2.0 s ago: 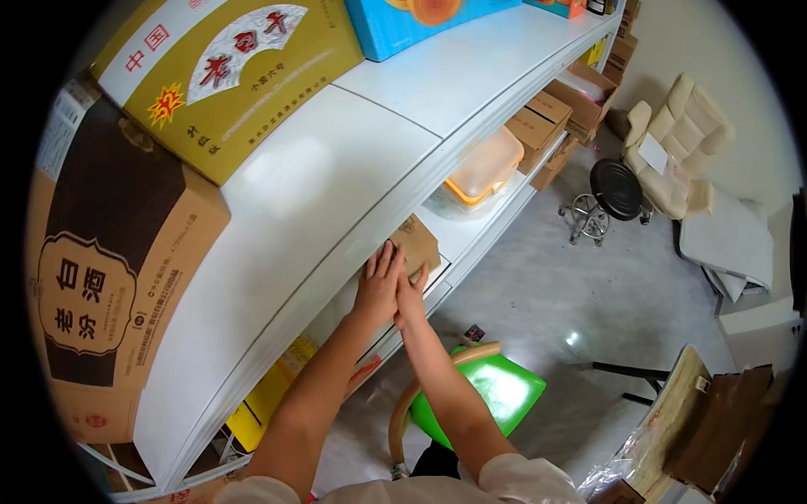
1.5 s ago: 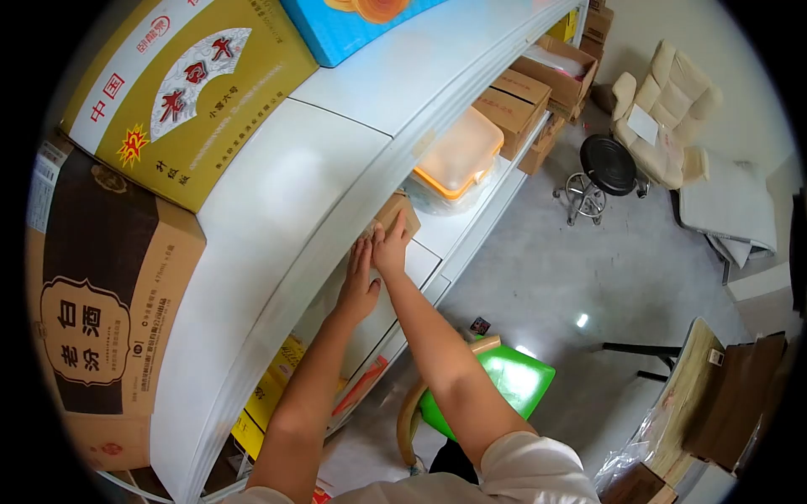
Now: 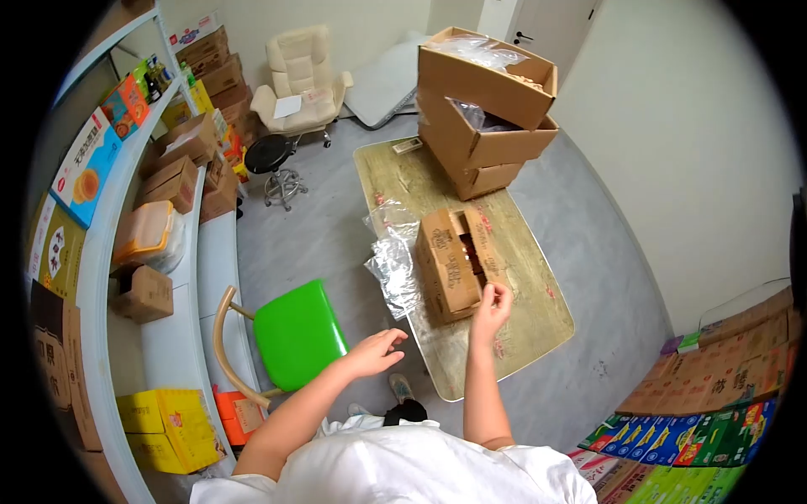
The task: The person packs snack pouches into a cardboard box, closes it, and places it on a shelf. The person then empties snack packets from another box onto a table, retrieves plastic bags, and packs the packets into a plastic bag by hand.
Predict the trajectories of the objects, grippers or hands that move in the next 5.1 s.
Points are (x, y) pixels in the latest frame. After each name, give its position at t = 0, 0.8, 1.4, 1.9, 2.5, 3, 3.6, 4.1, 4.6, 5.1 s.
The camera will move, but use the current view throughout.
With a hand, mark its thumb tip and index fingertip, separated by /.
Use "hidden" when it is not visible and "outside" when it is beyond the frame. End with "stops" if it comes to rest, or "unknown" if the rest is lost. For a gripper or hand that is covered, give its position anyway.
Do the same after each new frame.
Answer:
small brown cardboard box: (459, 261) (456, 257) (453, 263) (448, 254) (219, 333) (165, 355) (159, 341) (148, 324) (147, 321) (144, 335)
left hand: (402, 356)/(405, 338) (485, 313)/(489, 275) (479, 314)/(479, 278) (467, 331)/(469, 289) (261, 395)/(225, 364) (184, 370)/(159, 352) (166, 347)/(151, 333) (154, 340)/(143, 320) (151, 337)/(139, 320) (176, 365)/(174, 362)
right hand: (487, 287)/(489, 286) (495, 289)/(489, 283) (480, 293)/(473, 294) (460, 306)/(453, 304) (271, 332)/(272, 328) (196, 332)/(209, 337) (183, 327)/(184, 331) (153, 317)/(154, 322) (190, 325)/(190, 328) (183, 359)/(181, 362)

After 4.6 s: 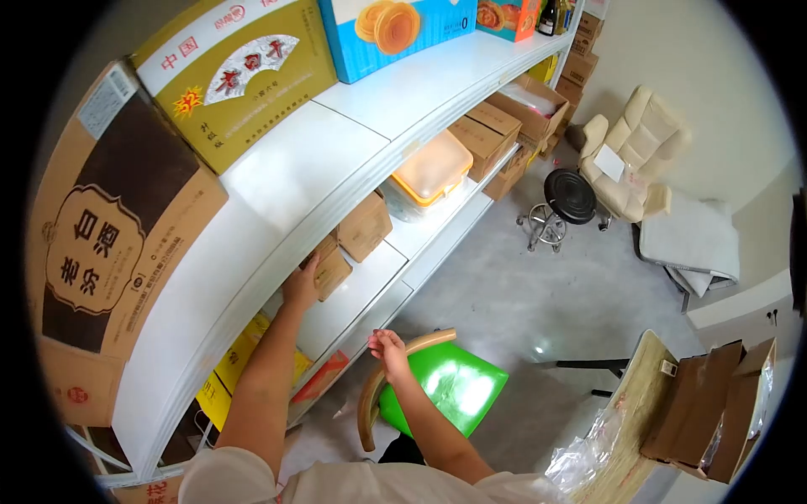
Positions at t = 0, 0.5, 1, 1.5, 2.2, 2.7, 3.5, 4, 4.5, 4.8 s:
small brown cardboard box: (327, 268) (310, 281) (292, 294) stops
yellow soda cracker box: (242, 375) (242, 375) (242, 375) (242, 375) (242, 375) (242, 375) (253, 378) (249, 395) (263, 404) (261, 421)
pile of white and yellow snack packets: hidden hidden hidden hidden hidden hidden hidden hidden (242, 410) (239, 430)
left hand: (315, 285)/(315, 251) (334, 399)/(333, 391) outside outside outside outside (262, 484)/(256, 479) (253, 451)/(216, 435) (250, 472)/(221, 461) (214, 481)/(217, 475)
right hand: (379, 333)/(375, 333) (346, 392)/(340, 390) outside outside outside (269, 495)/(268, 494) (255, 354)/(254, 336) (276, 394)/(280, 388) (322, 450)/(327, 449) (336, 469)/(340, 465)

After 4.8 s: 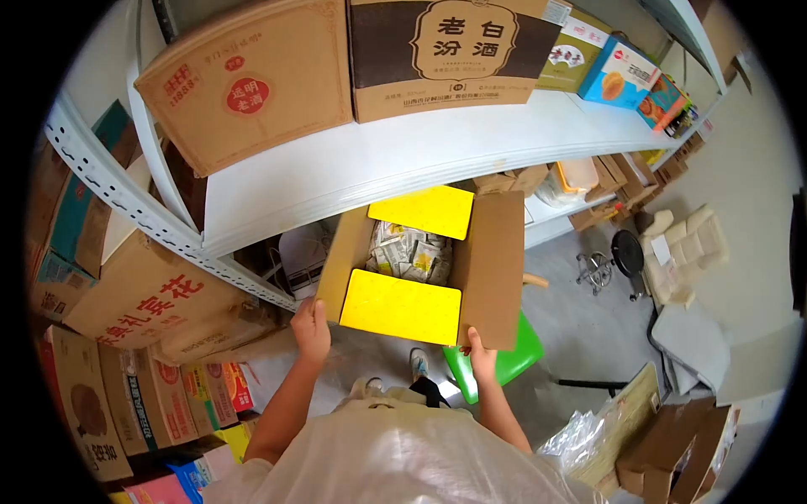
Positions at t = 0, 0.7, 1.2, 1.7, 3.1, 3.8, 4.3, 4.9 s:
yellow soda cracker box: (411, 265) (412, 277) (413, 274) (406, 283) (413, 279) (382, 331) (449, 480) outside
pile of white and yellow snack packets: (410, 253) (406, 271) (409, 267) (404, 292) (410, 288) (382, 335) (450, 486) outside
left hand: (320, 302)/(322, 298) (337, 317)/(339, 293) (380, 309)/(370, 275) (357, 356)/(356, 356) (367, 337)/(353, 282) (318, 318)/(325, 316) (365, 426)/(378, 426) outside
right hand: (471, 329)/(470, 330) (488, 339)/(477, 341) (488, 336)/(472, 333) (485, 338)/(472, 336) (455, 330)/(464, 321) (433, 387)/(436, 380) outside unknown

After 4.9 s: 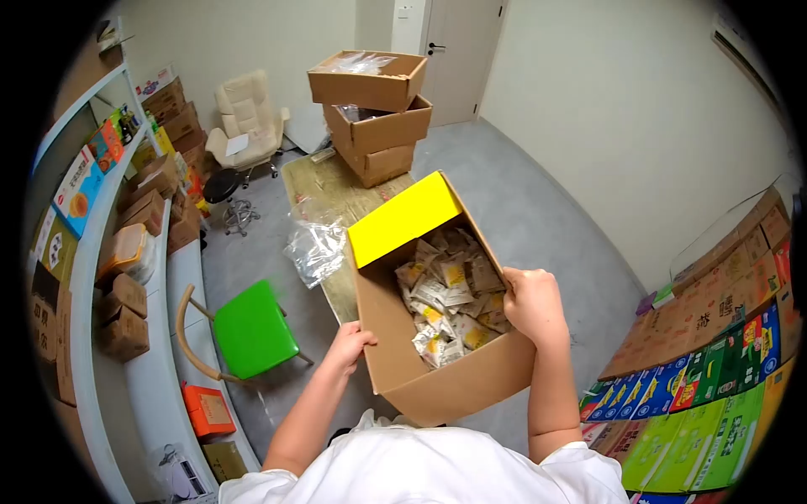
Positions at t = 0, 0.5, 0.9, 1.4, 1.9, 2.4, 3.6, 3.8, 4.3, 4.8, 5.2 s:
yellow soda cracker box: (441, 300) (467, 273) (454, 252) (451, 245) (438, 238) (432, 230) (426, 224) (424, 223) (432, 234) (415, 240) (422, 236)
pile of white and yellow snack packets: (450, 297) (478, 275) (455, 255) (427, 248) (407, 242) (389, 236) stops
left hand: (375, 338)/(380, 331) (412, 297)/(417, 292) (408, 281)/(413, 276) (404, 279)/(402, 275) (401, 245)/(403, 247) (370, 179)/(370, 187) (409, 168)/(402, 150) (382, 180)/(378, 163) (393, 296)/(386, 289) (389, 285)/(374, 274) (367, 265)/(364, 261)
right hand: (515, 292)/(511, 284) (517, 281)/(518, 275) (469, 266)/(471, 243) (420, 262)/(416, 242) (381, 262)/(382, 246) (381, 259)/(383, 243) (378, 252)/(375, 233) (376, 251)/(374, 233) (472, 205)/(476, 194) (484, 195)/(476, 198) (485, 193)/(469, 200)

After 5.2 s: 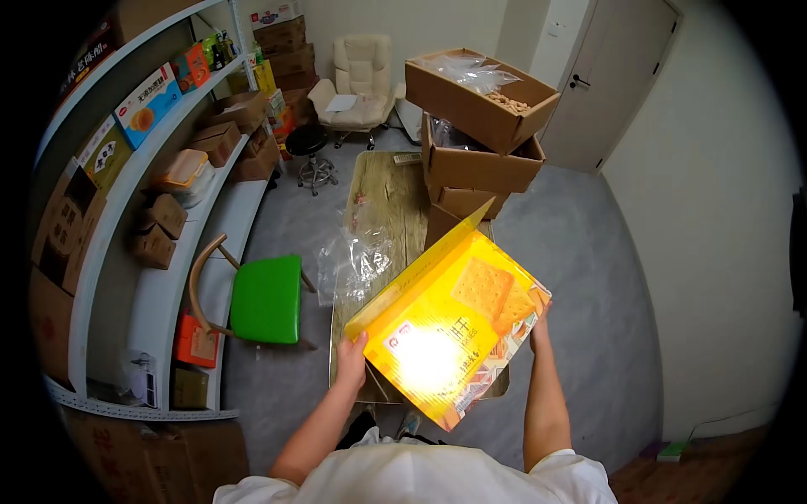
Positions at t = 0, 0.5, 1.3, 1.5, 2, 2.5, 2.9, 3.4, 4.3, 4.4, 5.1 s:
yellow soda cracker box: (449, 321) (422, 269) (410, 253) (419, 262) (443, 295) (460, 307) (498, 355) (490, 442) (504, 437) (505, 434) (521, 420)
left hand: (365, 332)/(366, 324) (339, 247)/(341, 239) (341, 246)/(342, 240) (347, 254)/(349, 248) (367, 288)/(370, 281) (376, 266)/(381, 256) (411, 341)/(416, 331) (446, 486)/(456, 456) (477, 495)/(509, 495) (481, 494)/(515, 493) (496, 480)/(520, 466)
right hand: (551, 300)/(531, 294) (536, 264)/(529, 267) (517, 219)/(523, 231) (534, 223)/(538, 237) (578, 249)/(573, 255) (601, 293)/(588, 289) (623, 340)/(605, 324) (613, 418)/(597, 399) (560, 445)/(541, 442) (577, 450)/(562, 445) (527, 438)/(554, 428)

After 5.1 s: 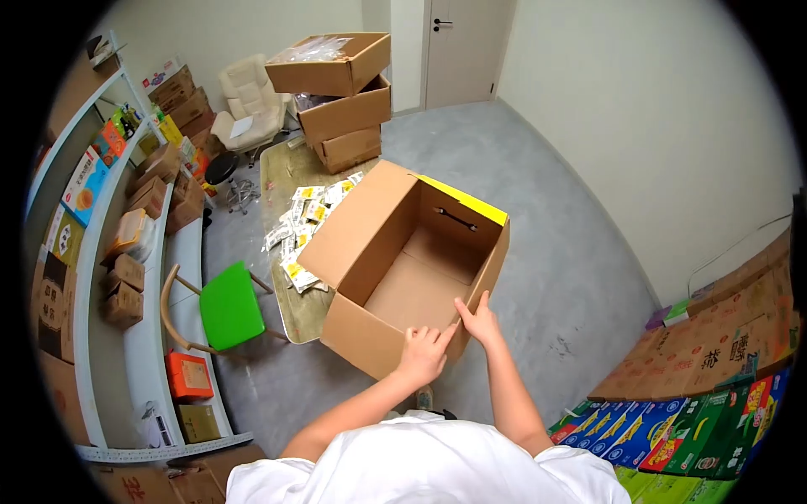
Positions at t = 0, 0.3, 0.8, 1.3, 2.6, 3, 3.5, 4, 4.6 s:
yellow soda cracker box: (416, 267) (414, 274) (441, 280) (456, 262) (422, 240) (406, 230) stops
clear plastic bags: (265, 244) (265, 244) (265, 244) (265, 244) (265, 244) (265, 244) (265, 244) (265, 244) (264, 227)
left hand: (443, 354)/(454, 326) (391, 313)/(373, 276) (374, 302)/(372, 278) (392, 287)/(385, 267) (355, 267)/(339, 237) (332, 286)/(326, 267) (247, 314)/(246, 316) (228, 286)/(230, 289) (267, 255)/(270, 259)
right hand: (458, 304)/(489, 291) (458, 304)/(471, 283) (484, 281)/(486, 276) (501, 263)/(500, 248) (461, 240)/(480, 222) (340, 268)/(342, 248) (234, 306)/(234, 295) (226, 282)/(229, 276) (252, 240)/(257, 240)

